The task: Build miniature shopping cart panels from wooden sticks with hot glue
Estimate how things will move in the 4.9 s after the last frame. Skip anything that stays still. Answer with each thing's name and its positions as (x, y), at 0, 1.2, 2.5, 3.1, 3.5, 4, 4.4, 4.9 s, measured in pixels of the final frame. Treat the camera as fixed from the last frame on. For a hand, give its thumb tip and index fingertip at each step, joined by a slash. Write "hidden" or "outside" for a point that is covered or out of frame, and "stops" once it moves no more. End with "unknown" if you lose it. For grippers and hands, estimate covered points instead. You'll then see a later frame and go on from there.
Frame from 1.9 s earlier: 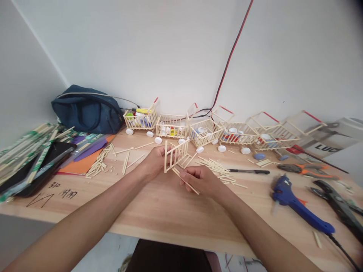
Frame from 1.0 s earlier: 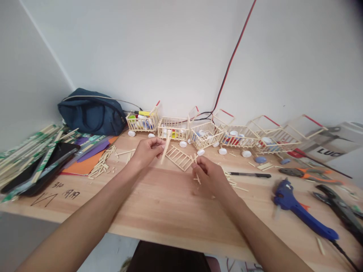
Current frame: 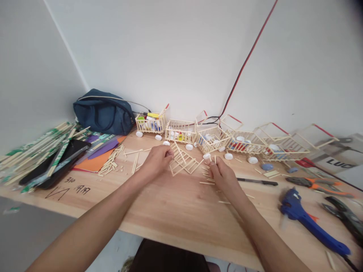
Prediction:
ladder-like wooden stick panel: (179, 160) (178, 162) (175, 164) (173, 165) stops
wooden stick frame with crosspieces: (213, 170) (208, 159) (210, 146) (232, 160) (235, 173) (231, 187) (225, 186) (227, 179)
miniature stick shopping cart: (213, 140) (213, 140) (211, 137) (218, 146) (222, 147) (215, 151) (199, 155) (197, 154)
left hand: (171, 157)/(171, 160) (167, 158)/(168, 162) (165, 159)/(168, 162) (164, 160)/(166, 164) (165, 159)/(164, 162) (180, 155)/(181, 153) (188, 162)/(195, 149) (186, 158)/(191, 146)
right hand: (211, 162)/(212, 169) (200, 160)/(210, 167) (206, 147)/(209, 143) (226, 158)/(225, 156) (232, 171)/(227, 167) (233, 180)/(222, 175) (226, 180)/(214, 174) (230, 176)/(216, 168)

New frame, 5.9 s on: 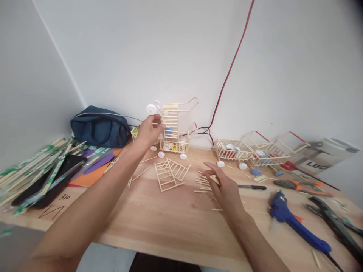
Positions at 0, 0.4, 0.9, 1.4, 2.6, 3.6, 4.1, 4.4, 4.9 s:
wooden stick frame with crosspieces: (213, 178) (212, 180) (211, 182) (211, 181) (213, 183) (228, 170) (248, 169) (232, 161) (221, 154)
miniature stick shopping cart: (171, 122) (181, 124) (181, 124) (180, 120) (170, 124) (202, 158) (223, 167) (214, 159) (206, 153)
left hand: (165, 126)/(162, 120) (170, 127)/(172, 120) (170, 124)/(172, 117) (173, 123)/(172, 115) (161, 130)/(164, 124) (192, 162)/(196, 158) (211, 172)/(214, 168) (196, 166)/(197, 161) (174, 157)/(176, 153)
right hand: (210, 177)/(206, 163) (210, 180)/(205, 165) (208, 180)/(203, 168) (207, 180)/(202, 169) (208, 179)/(202, 168) (220, 168)/(224, 178) (246, 172)/(252, 180) (231, 163)/(233, 170) (218, 154)/(219, 160)

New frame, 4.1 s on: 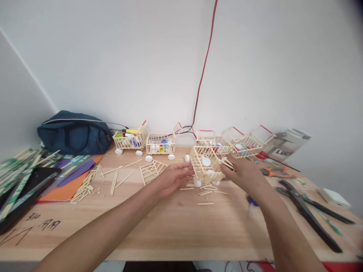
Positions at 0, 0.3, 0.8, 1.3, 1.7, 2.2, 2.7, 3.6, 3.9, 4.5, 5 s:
wooden stick frame with crosspieces: (227, 163) (214, 157) (204, 151) (202, 150) (201, 150) (201, 151) (182, 171) (215, 154) (214, 155) (210, 156) (209, 156)
miniature stick shopping cart: (205, 163) (198, 156) (191, 152) stops
loose wooden sticks: (114, 182) (114, 182) (114, 182) (114, 182) (114, 182) (114, 182) (142, 172) (186, 155) (194, 156) (196, 156) (191, 155)
left hand: (193, 170)/(196, 166) (180, 165)/(181, 160) (158, 159)/(160, 155) (156, 159)/(158, 155) (158, 160)/(159, 158) (124, 144)/(125, 140) (120, 183)/(121, 186) (182, 155)/(186, 160) (189, 155)/(191, 158) (191, 155)/(193, 159) (180, 153)/(185, 151)
right hand: (225, 166)/(231, 173) (213, 159)/(215, 166) (201, 152)/(202, 157) unknown

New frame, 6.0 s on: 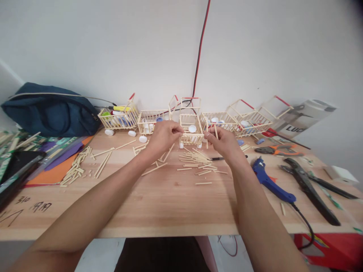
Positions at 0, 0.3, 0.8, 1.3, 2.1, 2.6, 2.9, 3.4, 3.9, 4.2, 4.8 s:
wooden stick frame with crosspieces: (213, 134) (212, 134) (212, 134) (211, 135) (212, 134) (212, 134) (212, 134) (211, 134) (212, 135) (211, 135) (194, 144)
loose wooden sticks: (192, 134) (192, 135) (192, 134) (193, 135) (191, 135) (191, 135) (187, 134) (168, 120) (168, 119) (181, 133) (169, 148)
left hand: (178, 134)/(183, 136) (178, 134)/(183, 136) (178, 134)/(183, 136) (178, 134)/(183, 136) (177, 135)/(183, 134) (178, 135)/(183, 135) (179, 134)/(181, 135) (174, 131)/(175, 130) (173, 131)/(174, 130) (167, 134)/(168, 133) (156, 151)/(157, 152)
right hand: (205, 134)/(207, 138) (205, 134)/(207, 138) (205, 133)/(207, 139) (205, 133)/(207, 138) (206, 133)/(207, 138) (206, 133)/(207, 138) (205, 133)/(207, 138) (204, 132)/(206, 138) (206, 131)/(207, 138) (204, 130)/(203, 137) (184, 141)/(191, 152)

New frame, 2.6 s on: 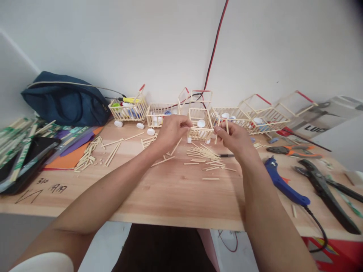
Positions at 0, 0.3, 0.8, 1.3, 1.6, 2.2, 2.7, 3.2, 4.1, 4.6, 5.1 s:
wooden stick frame with crosspieces: (223, 129) (222, 129) (221, 129) (223, 130) (222, 129) (204, 138) (188, 145) stops
loose wooden sticks: (200, 128) (196, 128) (178, 112) (178, 111) (191, 127) (179, 141) (118, 150) (116, 153) (112, 158) (111, 154) (155, 148)
left hand: (187, 129)/(191, 129) (188, 127)/(190, 129) (183, 124)/(184, 123) (182, 124)/(183, 123) (176, 127)/(177, 125) (164, 144)/(165, 144) (114, 155)/(120, 155) (107, 161)/(112, 163) (97, 154)/(103, 152) (99, 158)/(104, 159) (159, 153)/(157, 149)
right hand: (216, 128)/(217, 133) (215, 128)/(216, 133) (214, 127)/(215, 134) (216, 125)/(216, 133) (215, 124)/(213, 131) (193, 134)/(200, 146) (178, 147)/(190, 154) (179, 147)/(193, 154) (178, 148)/(192, 156) (177, 148)/(191, 155) (179, 141)/(187, 153)

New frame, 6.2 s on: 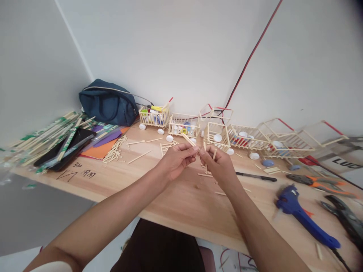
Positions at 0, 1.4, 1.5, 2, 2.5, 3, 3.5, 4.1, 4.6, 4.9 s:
wooden stick frame with crosspieces: (209, 156) (245, 145) (244, 144) (244, 145) (245, 143) (244, 145) (242, 154) (224, 162) (216, 182) (216, 182)
loose wooden sticks: (190, 142) (219, 141) (220, 141) (220, 142) (220, 141) (220, 141) (215, 134) (201, 138) (200, 142) (199, 149)
left hand: (202, 149)/(198, 151) (210, 139)/(210, 139) (211, 139)/(211, 139) (212, 139)/(211, 140) (212, 140)/(213, 140) (212, 139)/(213, 140) (208, 134)/(206, 134) (195, 141)/(190, 141) (193, 143)/(188, 144) (193, 149)/(190, 149)
right hand: (201, 150)/(204, 160) (236, 141)/(238, 151) (236, 142)/(238, 152) (237, 141)/(239, 152) (238, 141)/(243, 154) (236, 142)/(239, 155) (232, 153)/(245, 165) (221, 162)/(223, 169) (214, 161)/(210, 164) (213, 149)/(206, 148)

